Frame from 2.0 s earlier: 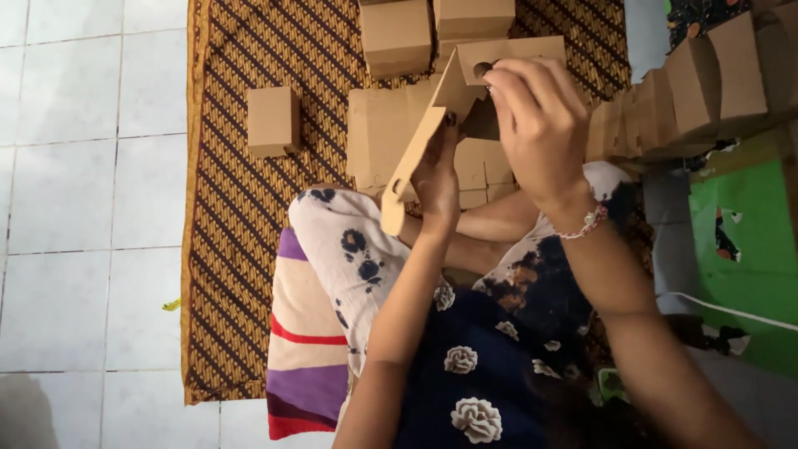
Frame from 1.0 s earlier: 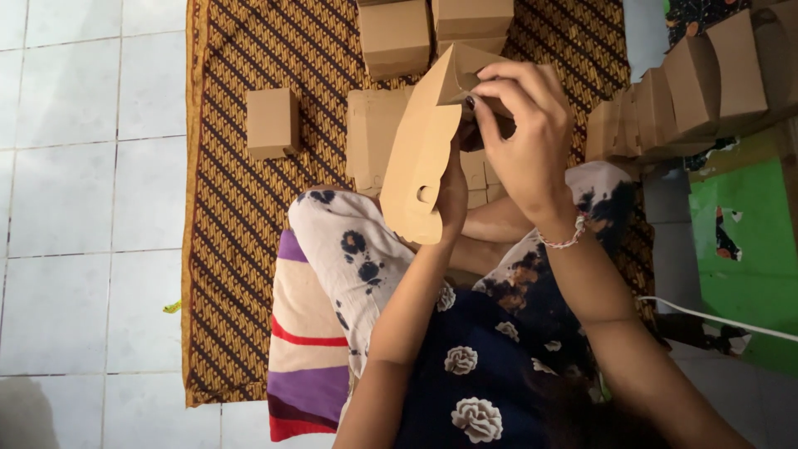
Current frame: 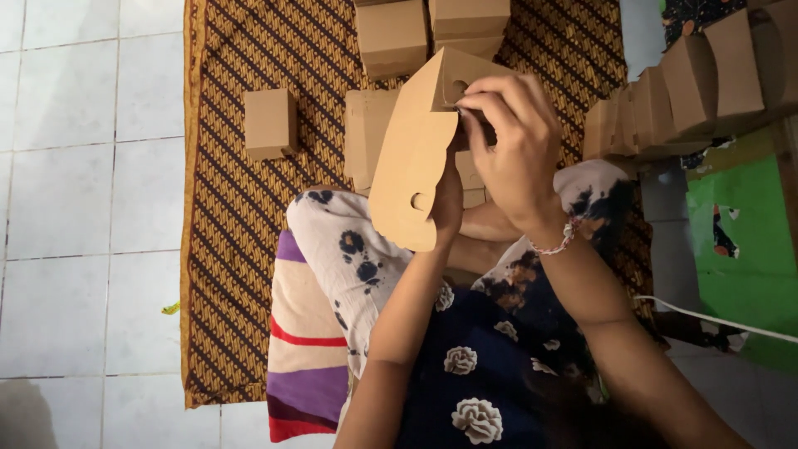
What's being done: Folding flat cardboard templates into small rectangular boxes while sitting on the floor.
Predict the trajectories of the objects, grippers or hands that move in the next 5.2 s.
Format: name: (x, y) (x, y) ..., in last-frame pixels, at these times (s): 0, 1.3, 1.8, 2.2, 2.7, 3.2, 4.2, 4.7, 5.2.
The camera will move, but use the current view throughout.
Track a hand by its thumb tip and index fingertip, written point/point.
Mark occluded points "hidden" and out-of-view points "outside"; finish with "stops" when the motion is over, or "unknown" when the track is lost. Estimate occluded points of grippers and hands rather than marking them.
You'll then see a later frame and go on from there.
brown cardboard box template with scalloped lid: (436, 118) (446, 112) (437, 115) (440, 123) (433, 103) (478, 139) stops
left hand: (449, 144)/(456, 133) (454, 128)/(450, 110) (465, 121)/(441, 116) (487, 127)/(457, 123) (490, 156)/(488, 136) (492, 142)/(491, 126) (454, 117)/(445, 92) (468, 125)/(461, 101) (472, 129)/(461, 104)
right hand: (464, 107)/(463, 105) (461, 107)/(463, 119) (490, 118)/(481, 113) (460, 153)/(453, 140) (464, 135)/(467, 136) (511, 93)/(511, 86) (502, 108)/(503, 92) stops

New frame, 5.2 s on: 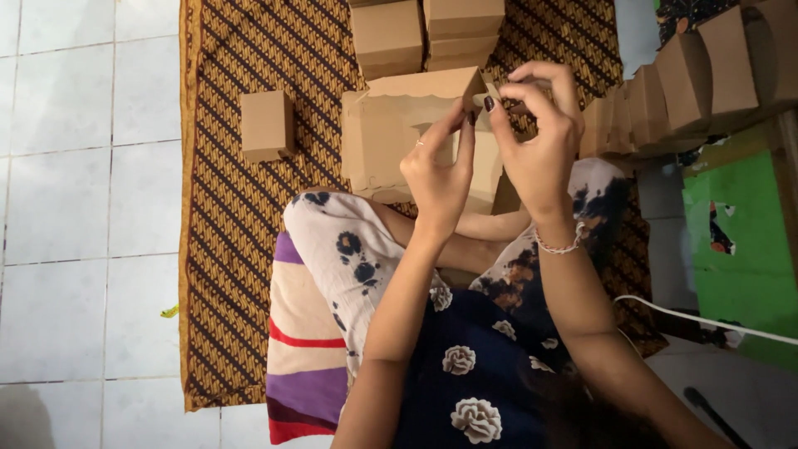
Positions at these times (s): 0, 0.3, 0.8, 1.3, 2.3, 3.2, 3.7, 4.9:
brown cardboard box template with scalloped lid: (474, 137) (475, 137) (472, 137) (469, 134) (451, 130) (442, 127) (479, 130) (494, 100)
left hand: (468, 128)/(457, 103) (465, 130)/(458, 102) (470, 127)/(462, 105) (465, 128)/(455, 101) (471, 137)/(465, 104) (479, 139)/(481, 98) (372, 123)/(409, 108) (427, 161)/(425, 150)
right hand: (493, 110)/(499, 96) (492, 106)/(499, 94) (496, 110)/(497, 92) (483, 114)/(488, 101) (490, 111)/(493, 107) (499, 100)/(509, 103) (540, 87)/(550, 83) (615, 51)/(621, 43)

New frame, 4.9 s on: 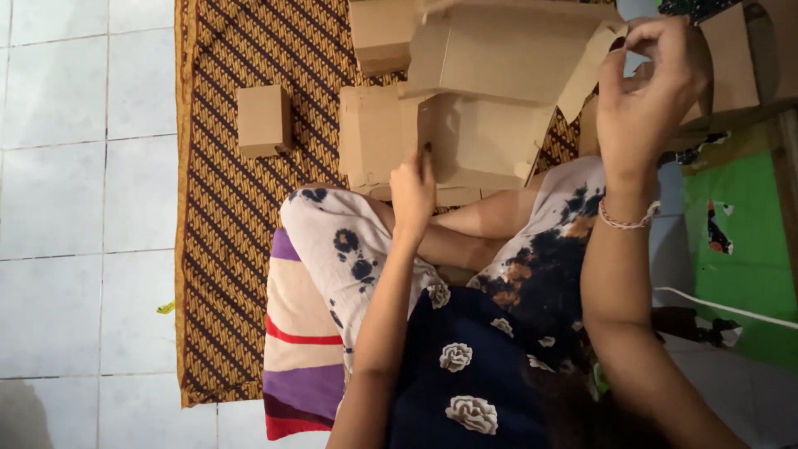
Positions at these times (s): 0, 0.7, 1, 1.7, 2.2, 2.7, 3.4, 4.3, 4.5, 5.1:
brown cardboard box template with scalloped lid: (496, 97) (489, 96) (488, 96) (467, 122) (448, 147) (467, 160) (474, 168) (481, 172) (471, 159) (460, 141)
left hand: (427, 159)/(426, 148) (408, 162)/(400, 124) (403, 160)/(397, 119) (390, 157)/(386, 113) (404, 154)/(414, 114) (406, 148)/(411, 121) (420, 140)/(424, 118) (438, 140)/(431, 98) (449, 125)/(417, 85) (462, 141)/(465, 139)
right hand: (619, 49)/(626, 40) (596, 56)/(608, 34) (596, 55)/(599, 106) (481, 116)/(561, 15) (460, 116)/(441, 76) (473, 103)/(458, 102) (470, 130)/(465, 114) (477, 126)/(473, 117) (483, 110)/(479, 101) (477, 99)/(480, 96)

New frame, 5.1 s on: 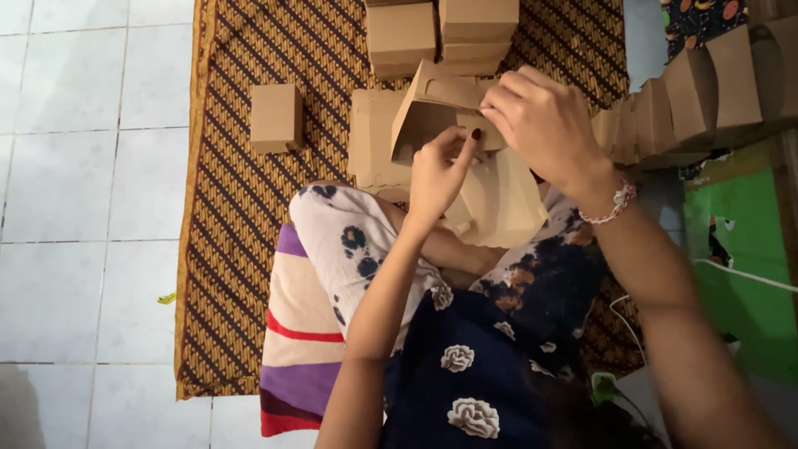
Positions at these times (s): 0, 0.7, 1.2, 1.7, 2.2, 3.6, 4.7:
brown cardboard box template with scalloped lid: (471, 143) (467, 123) (467, 127) (469, 127) (467, 127) (466, 116) (436, 102)
left hand: (473, 144)/(475, 142) (473, 131)/(485, 126) (462, 120)/(474, 109) (460, 116)/(474, 109) (463, 113)/(476, 110) (475, 130)/(475, 112) (439, 102)/(437, 94)
right hand: (490, 103)/(493, 101) (498, 102)/(497, 104) (489, 96)/(491, 97) (493, 100)/(494, 99) (492, 100)/(494, 100) (497, 101)/(493, 97) (490, 126)/(475, 109)

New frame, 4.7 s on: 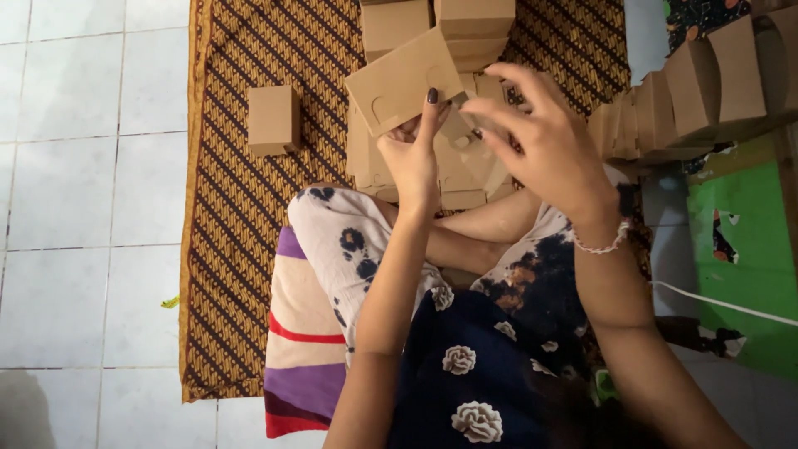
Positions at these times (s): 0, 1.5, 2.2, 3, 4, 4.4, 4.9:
brown cardboard box template with scalloped lid: (430, 102) (414, 111) (465, 130) (475, 135) (450, 125) stops
left hand: (434, 102)/(432, 94) (414, 102)/(402, 96) (475, 141)/(473, 157) (489, 147)/(500, 157) (476, 121)/(487, 115) (473, 120)/(482, 115) (472, 122)/(481, 118)
right hand: (485, 126)/(469, 109) (481, 143)/(485, 144) (490, 128)/(492, 130) (500, 111)/(500, 108) (493, 101)/(503, 99) (490, 103)/(499, 100) (487, 103)/(497, 95)

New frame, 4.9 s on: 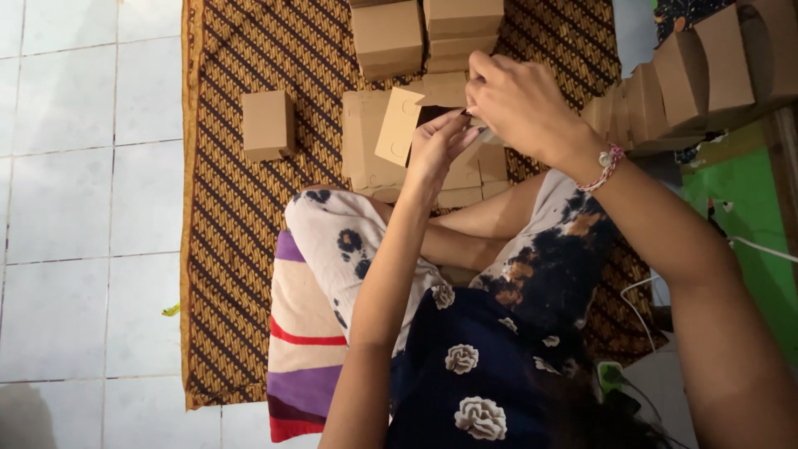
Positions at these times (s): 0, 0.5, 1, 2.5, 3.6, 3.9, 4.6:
brown cardboard box template with scalloped lid: (436, 122) (434, 121) (436, 121) (437, 121) (423, 115) stops
left hand: (461, 120)/(470, 116) (457, 119)/(467, 114) (461, 122)/(470, 111) (467, 126)/(473, 114) (464, 124)/(459, 109) stops
right hand: (475, 101)/(484, 93) (475, 101)/(485, 96) (480, 101)/(488, 91) (500, 97)/(491, 89) (477, 86)/(486, 78) (477, 78)/(479, 77) (479, 79)/(480, 88)

